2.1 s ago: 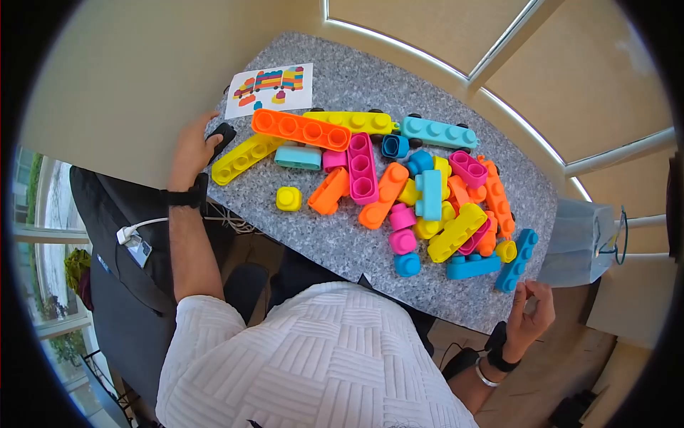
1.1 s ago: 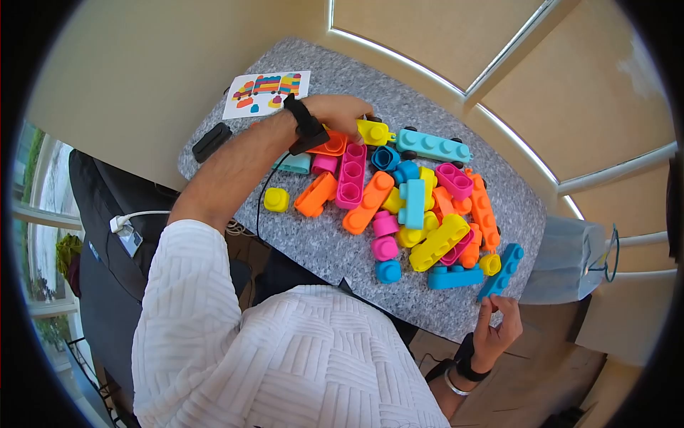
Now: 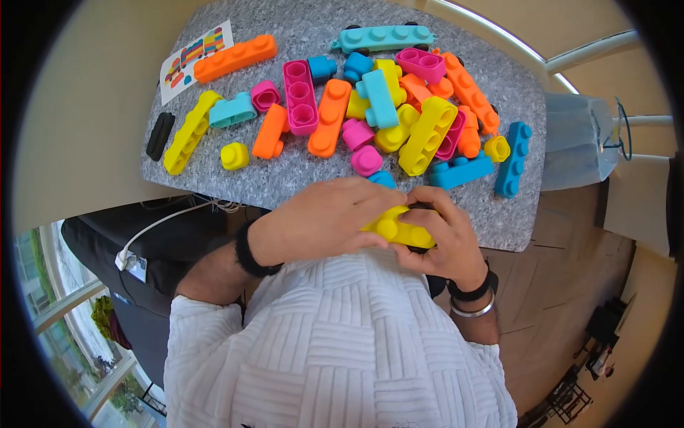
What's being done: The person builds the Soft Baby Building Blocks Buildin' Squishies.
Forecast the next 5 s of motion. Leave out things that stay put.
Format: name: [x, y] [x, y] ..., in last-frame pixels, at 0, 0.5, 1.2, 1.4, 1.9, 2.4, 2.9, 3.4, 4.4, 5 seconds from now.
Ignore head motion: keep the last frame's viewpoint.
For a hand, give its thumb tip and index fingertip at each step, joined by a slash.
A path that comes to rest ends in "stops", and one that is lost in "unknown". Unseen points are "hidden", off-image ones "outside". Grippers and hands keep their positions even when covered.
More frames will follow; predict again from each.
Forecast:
yellow wheeled base block: [390, 226] [376, 217] [374, 195] [373, 191] [367, 192] [369, 188] [335, 175] [335, 175] [355, 173] [370, 175]
pink single-stud block: [367, 160] [372, 163] [355, 162] [335, 178] [339, 187] [339, 188] [324, 186] [327, 186] stops
pink three-stud block: [300, 97] [300, 97] [300, 97] [300, 97] [300, 97] [300, 97] [297, 94] [367, 187] [377, 192] [388, 194]
left hand: [380, 238]/[395, 199] [353, 175]/[375, 155] [352, 180]/[359, 145] [337, 192]/[335, 161] [343, 214]/[345, 167] [331, 202]/[347, 168] [295, 146]/[303, 123] [323, 211]/[318, 170] [330, 209]/[332, 168] [238, 165]/[240, 134]
right hand: [395, 240]/[405, 215] [397, 236]/[407, 201] [395, 216]/[407, 184] [395, 210]/[409, 179] [391, 212]/[406, 178] [392, 214]/[406, 178] [410, 181]/[416, 163] [371, 195]/[386, 163] [385, 216]/[372, 183] [426, 206]/[434, 176]

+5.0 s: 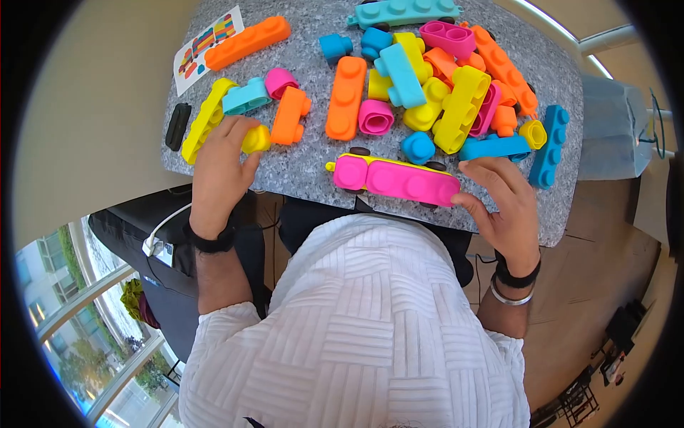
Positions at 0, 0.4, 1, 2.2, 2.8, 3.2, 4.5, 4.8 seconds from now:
yellow wheeled base block: [393, 162] [404, 165] [417, 166] hidden [408, 167] [411, 167] [415, 171] [415, 171]
pink single-stud block: [351, 172] [351, 178] [352, 186] hidden hidden [359, 190] [358, 178] [358, 178]
yellow single-stud block: [255, 139] [361, 178] [378, 180] [381, 186] [380, 188] [382, 185] [396, 194] [396, 194]
light blue two-stud block: [401, 75] [401, 75] [401, 75] [433, 97] [418, 195] [441, 195] [472, 207] [472, 207]
left hand: [254, 152]/[253, 121] [351, 194]/[366, 160] [371, 197]/[385, 160] [368, 204]/[391, 174] [371, 201]/[392, 169] [378, 209]/[394, 166] [361, 198]/[371, 151] [358, 200]/[364, 154]
right hand: [454, 197]/[464, 164] [442, 204]/[447, 183] [445, 202]/[449, 188] [436, 121]/[448, 96] [429, 213]/[418, 175] [421, 216]/[426, 167] [508, 107]/[500, 75] [507, 102]/[506, 77]

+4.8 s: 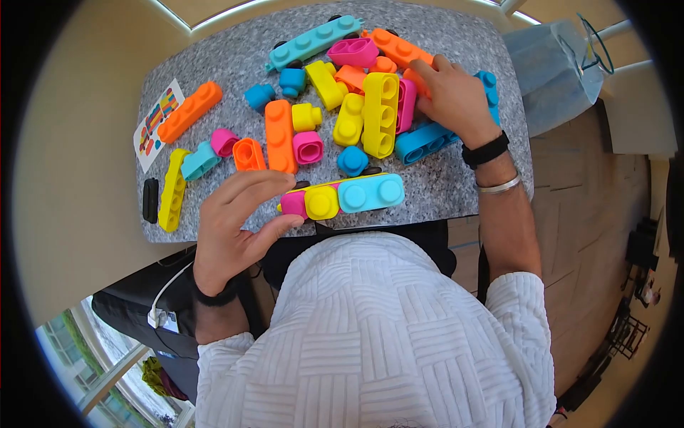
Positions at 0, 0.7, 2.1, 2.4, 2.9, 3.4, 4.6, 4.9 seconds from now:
yellow wheeled base block: [340, 182] hidden [360, 187] [329, 140] [512, 99] [501, 92] [481, 77] [481, 77]
pink single-stud block: [293, 203] hidden [294, 215] [356, 145] [513, 71] [500, 55] [487, 42] [487, 42]
pink three-stud block: hidden hidden [376, 193] [461, 149] [529, 114] [513, 102] [496, 86] [496, 86]
yellow single-stud block: [321, 203] [321, 203] [319, 216] [404, 161] [529, 80] [517, 70] [501, 53] [501, 53]
light blue two-stud block: [371, 194] [371, 194] [385, 192] [438, 166] [542, 112] [522, 101] [510, 85] [510, 85]
orange single-stud block: [417, 81] [348, 190] [364, 218] [466, 181] [549, 92] [536, 89] [524, 70] [524, 70]
orange single-stud block: hidden [412, 190] [412, 215] [513, 196] [561, 115] [545, 111] [535, 93] [535, 93]
left hand: [300, 222]/[289, 182] [346, 214]/[344, 160] [328, 230]/[324, 160] [349, 215]/[331, 145] [314, 218]/[297, 163] [317, 208]/[291, 154] [310, 209]/[308, 192] [305, 217]/[303, 202]
right hand: [425, 88]/[416, 66] [405, 206]/[395, 174] [382, 227]/[376, 158] [436, 204]/[449, 149] [523, 119]/[537, 109] [528, 96]/[542, 91] [490, 108]/[501, 93] [440, 88]/[441, 69]

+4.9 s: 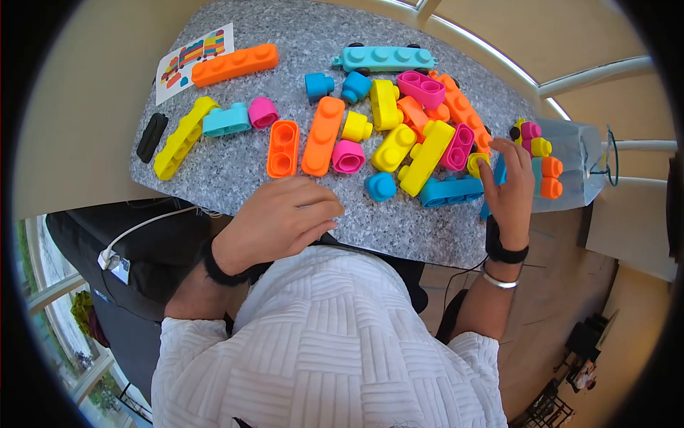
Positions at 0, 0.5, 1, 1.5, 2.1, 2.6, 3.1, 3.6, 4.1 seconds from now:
orange wheeled base block: [464, 111] [462, 105] [492, 100] [378, 237] [360, 222] [363, 220] [345, 218] [352, 205] [344, 200]
blue three-stud block: [451, 192] [451, 192] [451, 192] [451, 192] [451, 192] [444, 193] [402, 226] [351, 221] [341, 217]
left hand: [332, 226]/[338, 211] [316, 228]/[320, 212] [323, 234]/[325, 213] [350, 242]/[368, 222] [330, 227]/[343, 209] [323, 217]/[333, 201] [349, 235]/[355, 195] [317, 236]/[343, 207] [322, 233]/[337, 196]
right hand: [484, 157]/[494, 143] [465, 134]/[475, 110] [486, 121]/[499, 120] [401, 239]/[394, 220] [381, 245]/[377, 210] [457, 203]/[458, 177] [422, 228]/[436, 211] [368, 239]/[359, 226] [359, 238]/[350, 202]

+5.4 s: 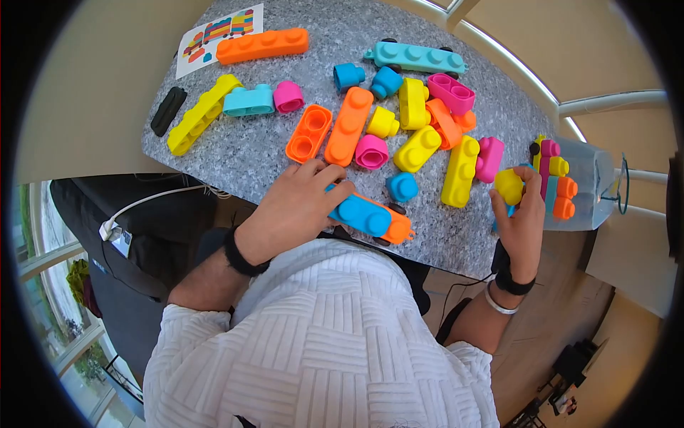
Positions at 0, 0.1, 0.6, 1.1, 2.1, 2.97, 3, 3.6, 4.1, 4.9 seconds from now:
orange wheeled base block: [387, 221] [389, 222] [373, 201] [363, 195] [382, 205] [387, 209] [386, 208] [385, 209] [382, 202] [384, 202]
blue three-stud block: [357, 212] [358, 212] [360, 212] [356, 212] [387, 221] [386, 224] [385, 223] [380, 224] [383, 211] [383, 206]
yellow single-stud block: [509, 186] [485, 205] [406, 233] [411, 236] [415, 234] [411, 235] [410, 235] [401, 235] hidden hidden
orange two-stud block: [309, 134] [309, 134] [309, 134] [318, 128] [354, 216] stops
orange two-stud block: [444, 123] [444, 123] [444, 123] [444, 123] [444, 123] [444, 121] [443, 121] [451, 136] [401, 235] [395, 226]
left hand: [329, 219]/[349, 188] [328, 217]/[350, 187] [328, 214]/[354, 184] [329, 161]/[325, 120] [334, 229]/[353, 202] [329, 212]/[368, 190] [330, 213]/[369, 190] [326, 212]/[363, 189] [330, 214]/[371, 184] [337, 226]/[372, 186]
right hand: [497, 194]/[512, 169] [473, 212]/[488, 183] [394, 250]/[392, 210] [397, 252]/[400, 206] [396, 252]/[406, 212] [446, 142]/[455, 119] [447, 137]/[455, 114] [446, 151]/[458, 126] [414, 250]/[397, 207] [400, 231]/[398, 193]

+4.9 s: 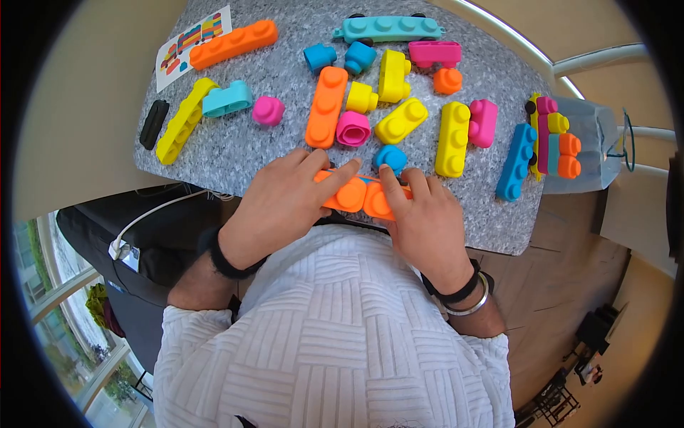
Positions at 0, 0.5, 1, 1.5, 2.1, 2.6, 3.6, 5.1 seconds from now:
orange wheeled base block: [369, 178] [369, 178] [369, 179] hidden hidden hidden [397, 189] [397, 189]
blue three-stud block: [368, 182] [367, 183] [372, 183] hidden hidden hidden hidden [360, 163]
orange two-stud block: [342, 192] [332, 190] [339, 192] [312, 177] [282, 168] [281, 166] [293, 169] [293, 169]
orange two-stud block: [385, 201] [387, 203] [402, 207] [414, 208] [394, 206] [392, 205] hidden hidden
yellow single-stud block: [361, 97] [365, 96] [357, 124] [378, 212] [372, 204] [367, 202] [373, 202] [373, 202]
blue single-stud block: [389, 159] [389, 159] [389, 159] [389, 159] [385, 159] [424, 185] [411, 211] [411, 211]
yellow two-stud block: [402, 121] [402, 121] [402, 121] [402, 121] [402, 121] [402, 121] [402, 121] [339, 256]
left hand: [327, 209]/[355, 163] [353, 108]/[384, 90] [338, 134]/[369, 103] [369, 230]/[396, 209] [356, 215]/[374, 182] [354, 213]/[378, 180] [368, 242]/[384, 182] [338, 267]/[299, 211]
right hand: [393, 206]/[384, 167] [398, 201]/[388, 169] [391, 229]/[398, 167] [389, 229]/[403, 160] [398, 176]/[395, 148] [439, 209]/[438, 175] [420, 155]/[432, 125] [418, 238]/[451, 168]

